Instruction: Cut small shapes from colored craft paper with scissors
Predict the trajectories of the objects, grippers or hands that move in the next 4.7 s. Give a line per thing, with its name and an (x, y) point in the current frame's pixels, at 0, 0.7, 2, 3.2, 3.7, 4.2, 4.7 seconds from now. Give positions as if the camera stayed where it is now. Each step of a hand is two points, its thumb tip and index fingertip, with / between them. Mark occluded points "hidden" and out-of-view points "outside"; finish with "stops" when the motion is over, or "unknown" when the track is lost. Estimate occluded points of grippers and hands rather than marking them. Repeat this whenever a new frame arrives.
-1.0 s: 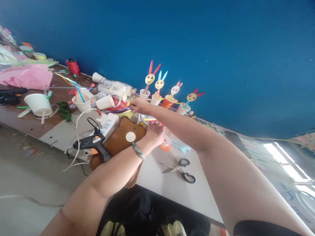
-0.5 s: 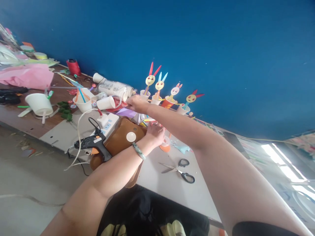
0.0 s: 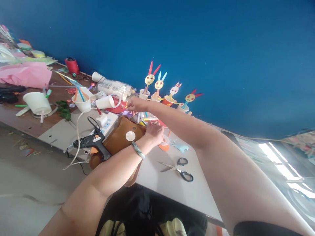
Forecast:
purple paper sheet: hidden (125, 111) (179, 119) (187, 146) (184, 149) (182, 149) (183, 159)
left hand: (162, 134)/(163, 131) (162, 135)/(161, 131) (169, 126)/(165, 131) (180, 143)/(174, 142) (179, 130)/(176, 137) (179, 145)/(172, 140) (178, 152)/(174, 147)
right hand: (127, 111)/(131, 113) (126, 107)/(130, 108) (193, 137)/(192, 136) (199, 151)/(193, 148) (202, 155)/(197, 154) (202, 158)/(196, 158) (194, 155)/(189, 156)

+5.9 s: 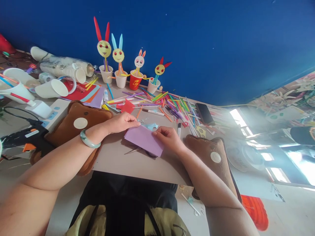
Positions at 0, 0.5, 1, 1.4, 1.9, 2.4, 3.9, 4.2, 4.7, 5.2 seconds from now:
purple paper sheet: (144, 140) (144, 137) (145, 151) (146, 155) (145, 144) (143, 130) (137, 126) (136, 122) (134, 113) (130, 106)
left hand: (141, 123)/(130, 128) (141, 128)/(141, 128) (143, 138)/(139, 139) (144, 142)/(138, 142) (144, 125)/(138, 131) (140, 115)/(136, 119) (140, 121)/(137, 123) (137, 116)/(135, 119) (134, 109)/(131, 111) (130, 103)/(129, 104)
right hand: (152, 132)/(157, 138) (153, 130)/(160, 138) (149, 140)/(149, 143) (146, 139)/(149, 145) (150, 134)/(154, 141) (158, 125)/(161, 134) (172, 120)/(172, 121) (178, 120)/(177, 116) (176, 117)/(176, 115) (159, 142)/(157, 136)

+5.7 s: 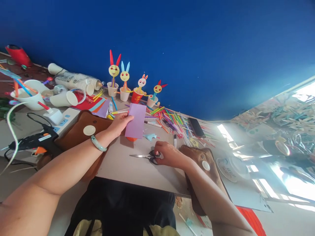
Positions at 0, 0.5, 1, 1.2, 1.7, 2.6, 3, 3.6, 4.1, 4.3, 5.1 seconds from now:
purple paper sheet: (136, 121) (135, 121) (136, 122) (137, 123) (140, 127) (141, 150) (139, 153) (135, 158) (136, 158) (136, 160) (138, 153)
black-handled scissors: (149, 156) (157, 144) (157, 147) (157, 147) (171, 142) (167, 136) (165, 141) (160, 145) (159, 144) (159, 143) (163, 139)
left hand: (136, 117)/(134, 119) (134, 117)/(134, 119) (135, 118)/(133, 120) (136, 118)/(134, 121) (139, 121)/(134, 125) (146, 140)/(142, 142) (145, 141)/(141, 142) (146, 144)/(140, 144) (146, 141)/(140, 144) stops
right hand: (158, 158)/(157, 157) (161, 150)/(164, 150) (165, 153)/(165, 151) (166, 153)/(168, 153) (166, 147)/(171, 146) (157, 145)/(165, 146) (155, 148)/(163, 149) (152, 154)/(160, 151) (152, 154)/(161, 150) (152, 153)/(161, 149) (155, 146)/(163, 147)

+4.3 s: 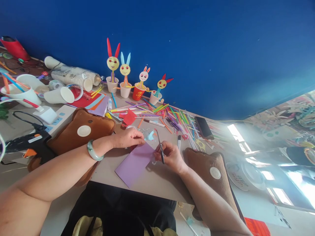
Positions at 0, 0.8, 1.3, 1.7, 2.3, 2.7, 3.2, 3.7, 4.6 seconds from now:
purple paper sheet: (134, 164) (137, 157) (139, 150) (139, 150) (136, 133) (135, 132) (137, 137) (137, 139) (136, 140)
black-handled scissors: (160, 147) (165, 142) (168, 139) (168, 139) (166, 141) (165, 146) (162, 148) stops
left hand: (146, 143)/(139, 146) (146, 142)/(139, 144) (146, 140)/(141, 141) (146, 144)/(142, 145) (143, 126)/(139, 128) (141, 125)/(137, 127) (143, 131)/(138, 132) (142, 132)/(140, 134) (142, 132)/(142, 133)
right hand: (152, 157)/(162, 153) (155, 150)/(165, 151) (157, 147)/(166, 149) (157, 147)/(166, 148) (161, 147)/(166, 146) (161, 153)/(171, 152) (159, 156)/(169, 153) stops

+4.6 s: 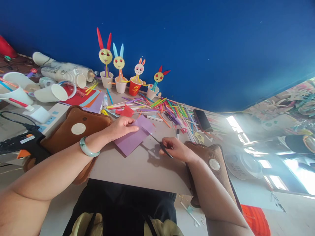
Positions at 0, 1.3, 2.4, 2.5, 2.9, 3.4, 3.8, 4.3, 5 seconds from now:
purple paper sheet: (134, 136) (134, 136) (140, 137) (147, 128) (141, 127) (134, 112) (129, 104) (133, 110) (133, 109)
black-handled scissors: (159, 142) (157, 142) (175, 129) (178, 128) (167, 136) (160, 137) (155, 140) stops
left hand: (140, 128)/(140, 129) (140, 130)/(140, 130) (140, 117)/(144, 118) (132, 111)/(144, 115) (146, 149)/(152, 136) (142, 125)/(141, 123) (139, 121)/(138, 120) (141, 125)/(140, 123) (142, 126)/(141, 125)
right hand: (157, 152)/(169, 149) (155, 151)/(166, 149) (159, 138)/(163, 137) (162, 135)/(167, 136) (152, 143)/(161, 143) (153, 145)/(160, 145) (150, 152)/(161, 149) (151, 148)/(161, 150) (154, 146)/(160, 151)

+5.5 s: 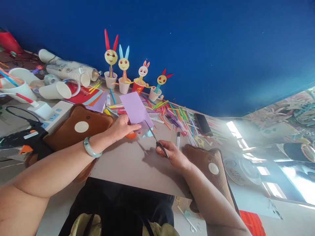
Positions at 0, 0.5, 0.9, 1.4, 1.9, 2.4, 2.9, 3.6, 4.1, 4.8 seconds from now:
purple paper sheet: (136, 111) (136, 111) (135, 111) (135, 112) (134, 113) (137, 118) (142, 121) (138, 114) (81, 92) (88, 97)
black-handled scissors: (157, 140) (156, 140) (156, 140) (156, 140) (157, 141) (158, 139) (154, 141) (147, 119) (106, 98) (155, 122)
small purple paper cutout: hidden hidden hidden hidden hidden hidden hidden (130, 128) (134, 127) (141, 126)
left hand: (143, 126)/(143, 125) (144, 126)/(143, 123) (142, 126)/(142, 122) (141, 127)/(142, 124) (139, 127)/(139, 124) (141, 125)/(140, 123) (138, 121)/(137, 120) (137, 124)/(136, 122) unknown
right hand: (155, 147)/(163, 152) (154, 147)/(163, 151) (156, 147)/(162, 151) (156, 147)/(163, 152) (158, 147)/(163, 152) (154, 145)/(163, 150) (152, 146)/(162, 149) (144, 120)/(150, 121) (106, 99)/(111, 97) (143, 127)/(145, 131)

